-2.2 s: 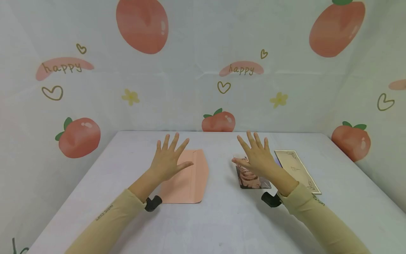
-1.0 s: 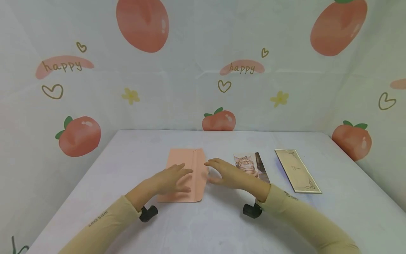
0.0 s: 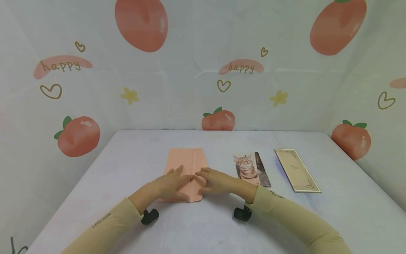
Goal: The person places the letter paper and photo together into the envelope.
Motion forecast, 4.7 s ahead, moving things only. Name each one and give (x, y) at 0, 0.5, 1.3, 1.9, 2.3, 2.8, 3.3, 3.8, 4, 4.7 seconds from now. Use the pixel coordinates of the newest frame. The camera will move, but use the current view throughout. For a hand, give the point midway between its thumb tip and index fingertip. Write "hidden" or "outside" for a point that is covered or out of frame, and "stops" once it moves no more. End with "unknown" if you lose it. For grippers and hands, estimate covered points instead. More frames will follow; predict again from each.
right hand: (195, 184) (196, 187) (196, 187) (196, 187) (196, 186) (204, 176) (228, 165) (252, 157) (258, 158) (262, 167)

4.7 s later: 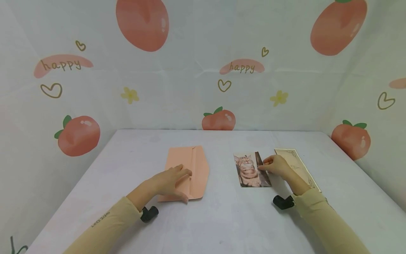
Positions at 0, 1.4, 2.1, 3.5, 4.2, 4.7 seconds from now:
cat photo: (251, 169) (251, 167) (250, 165) (243, 165) (237, 165) (233, 166)
right hand: (262, 167) (262, 163) (260, 159) (252, 158) (247, 158) (243, 158)

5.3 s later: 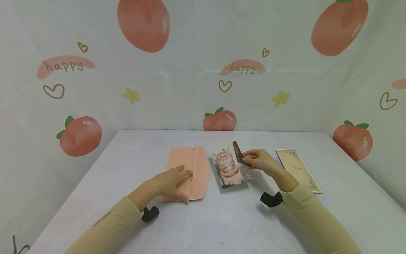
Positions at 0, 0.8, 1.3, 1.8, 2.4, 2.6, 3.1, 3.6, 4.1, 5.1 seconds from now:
cat photo: (231, 166) (227, 166) (223, 166) (220, 167) (217, 168) (216, 168) (214, 169) (211, 169) (208, 170) (203, 170)
right hand: (241, 159) (237, 158) (233, 159) (231, 159) (227, 159) (225, 159) (222, 161) (220, 161) (216, 161) (211, 162)

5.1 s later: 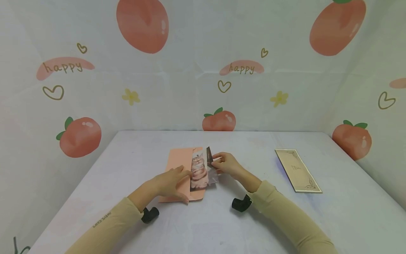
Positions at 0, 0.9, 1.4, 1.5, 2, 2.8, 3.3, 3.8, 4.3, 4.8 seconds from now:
cat photo: (202, 170) (200, 170) (199, 170) (199, 170) (198, 169) (197, 170) (196, 169) stops
right hand: (210, 162) (207, 162) (205, 162) (204, 162) (202, 163) (200, 162) (198, 164) (196, 165) stops

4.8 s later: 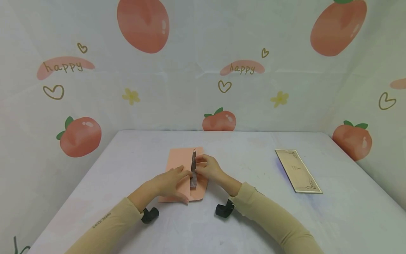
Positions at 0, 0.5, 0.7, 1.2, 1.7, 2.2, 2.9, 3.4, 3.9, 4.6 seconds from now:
right hand: (193, 166) (192, 167) (191, 167) (191, 168) (191, 167) (192, 165) (202, 166) (221, 163) (252, 154) (290, 153)

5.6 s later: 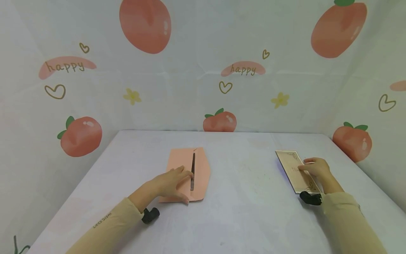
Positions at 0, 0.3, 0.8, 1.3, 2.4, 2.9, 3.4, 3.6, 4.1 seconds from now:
cream letter paper with ornate border: (298, 171) (297, 171) (296, 170) (295, 169) (284, 162) (279, 162) (275, 160) (272, 160) (269, 159)
right hand: (304, 166) (304, 167) (305, 167) (305, 163) (293, 154) (287, 153) (283, 151) (281, 151) (276, 150)

